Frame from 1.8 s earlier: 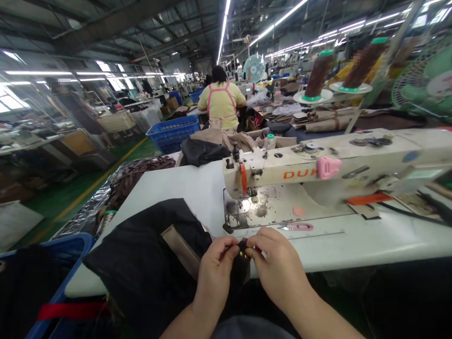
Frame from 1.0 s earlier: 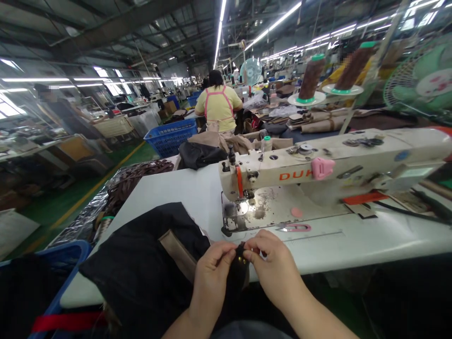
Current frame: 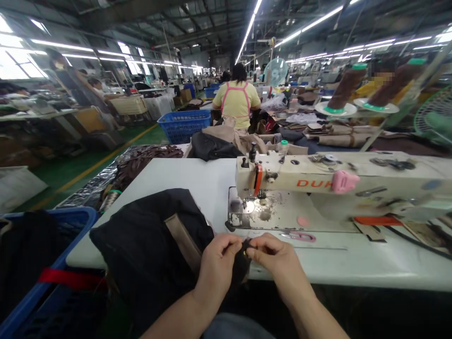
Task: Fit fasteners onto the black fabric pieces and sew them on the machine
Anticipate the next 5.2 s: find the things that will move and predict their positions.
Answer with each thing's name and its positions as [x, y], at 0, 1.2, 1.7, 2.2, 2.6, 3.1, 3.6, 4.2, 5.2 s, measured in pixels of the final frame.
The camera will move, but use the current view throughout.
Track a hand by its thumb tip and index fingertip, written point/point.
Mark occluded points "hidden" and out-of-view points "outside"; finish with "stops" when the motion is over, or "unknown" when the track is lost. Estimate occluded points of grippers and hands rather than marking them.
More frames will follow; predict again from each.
right hand: [249, 248]/[250, 249] [246, 249]/[248, 243] [249, 248]/[249, 245] [250, 243]/[251, 247] [252, 239]/[255, 246] [254, 251]/[249, 245] [252, 249]/[248, 242] [253, 244]/[249, 245] [263, 255]/[260, 257]

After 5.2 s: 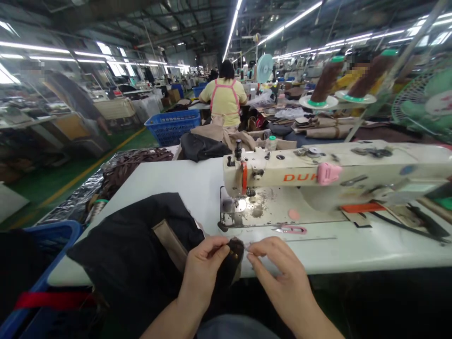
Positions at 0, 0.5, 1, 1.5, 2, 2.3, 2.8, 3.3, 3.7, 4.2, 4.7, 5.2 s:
left hand: [231, 245]/[230, 243] [231, 244]/[228, 239] [235, 243]/[235, 241] [235, 242]/[235, 240] [234, 240]/[234, 239] [233, 240]/[234, 240] [234, 241]/[234, 240] [231, 243]/[231, 241] [228, 248]/[227, 245] [226, 249]/[226, 247] [230, 255]/[224, 250] [222, 270]/[219, 261]
right hand: [253, 253]/[250, 255] [263, 245]/[261, 248] [248, 246]/[244, 250] [249, 244]/[244, 248] [256, 241]/[252, 241] [246, 251]/[241, 246] [265, 233]/[264, 242] [252, 247]/[250, 250] [267, 254]/[256, 259] [242, 255]/[236, 250] [242, 253]/[236, 255] [242, 259]/[236, 261]

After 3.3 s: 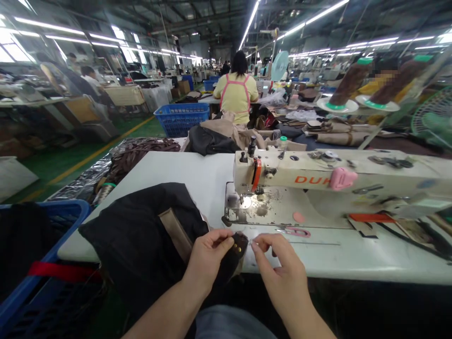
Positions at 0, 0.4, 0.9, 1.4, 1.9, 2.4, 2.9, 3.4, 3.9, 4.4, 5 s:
black fabric piece with tan strip and brass fasteners: [160, 247] [162, 243] [167, 243] [168, 243] [166, 247] [163, 261] outside outside outside outside outside
left hand: [237, 238]/[235, 235] [232, 242]/[231, 239] [230, 243]/[229, 241] [234, 249]/[229, 243] [225, 262]/[223, 253] [199, 303]/[199, 261] outside outside/[227, 319] unknown
right hand: [258, 243]/[256, 247] [272, 252]/[261, 256] [246, 250]/[241, 245] [247, 248]/[241, 250] [247, 254]/[241, 255] [251, 256]/[247, 260] [245, 265]/[246, 263] [228, 271]/[227, 280] [251, 297]/[245, 307] [248, 277]/[247, 282] [277, 287]/[271, 285]

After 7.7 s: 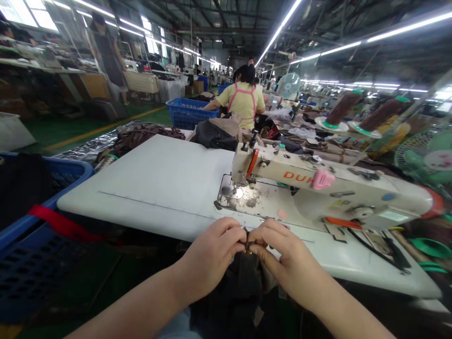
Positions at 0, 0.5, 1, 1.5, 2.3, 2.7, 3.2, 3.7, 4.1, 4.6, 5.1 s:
pink thread snips: hidden hidden [271, 225] [273, 226] [264, 249] [287, 243] [278, 256] [277, 254] [279, 261] [264, 253] [267, 246]
left hand: [239, 241]/[246, 246] [237, 245]/[243, 249] [234, 247]/[235, 244] [240, 234]/[239, 244] [239, 232]/[238, 242] [226, 223]/[225, 233] [239, 256]/[233, 244] [238, 246]/[236, 245] [238, 249]/[238, 252] [235, 248]/[243, 245] [234, 244]/[242, 247]
right hand: [256, 242]/[250, 248] [254, 245]/[249, 251] [270, 225]/[266, 222] [278, 228]/[273, 229] [262, 253]/[265, 261] [272, 243]/[284, 256] [258, 247]/[256, 246] [255, 247]/[254, 247] [259, 249]/[251, 246] [268, 245]/[252, 252] [262, 244]/[253, 249]

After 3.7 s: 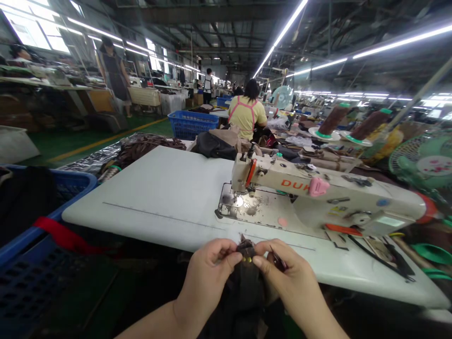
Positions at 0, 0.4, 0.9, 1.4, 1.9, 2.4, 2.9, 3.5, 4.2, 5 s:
pink thread snips: [277, 261] [279, 266] [264, 260] [267, 253] [271, 256] [270, 258] [281, 255] [271, 220] stops
right hand: [255, 255]/[255, 255] [259, 256]/[251, 253] [268, 252]/[253, 259] [262, 251]/[254, 256] [252, 253]/[255, 254] [251, 253]/[251, 260] [262, 246]/[259, 246] [262, 249]/[258, 250] [250, 262]/[250, 266] [249, 258]/[251, 264]

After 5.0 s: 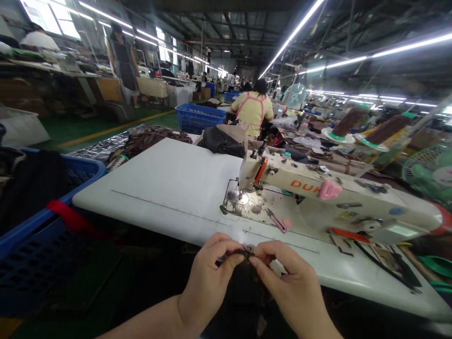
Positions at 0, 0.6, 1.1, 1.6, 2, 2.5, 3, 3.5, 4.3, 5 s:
black fabric piece with tan strip and brass fasteners: [243, 299] [240, 299] [241, 298] [242, 298] [243, 297] [242, 294] [245, 294] [247, 295] [244, 300] [196, 328]
left hand: [239, 251]/[245, 255] [240, 253]/[236, 254] [241, 257]/[240, 249] [240, 253]/[240, 259] [240, 251]/[238, 259] [240, 251]/[242, 253] [238, 250]/[241, 255] [238, 248]/[240, 255] [238, 250]/[238, 256] [200, 241]/[205, 245]
right hand: [256, 256]/[258, 262] [257, 256]/[259, 266] [257, 254]/[260, 264] [258, 254]/[261, 264] [258, 254]/[258, 257] [258, 252]/[258, 257] [256, 251]/[258, 256] [256, 249]/[254, 238] [254, 251]/[255, 257] [218, 250]/[215, 256]

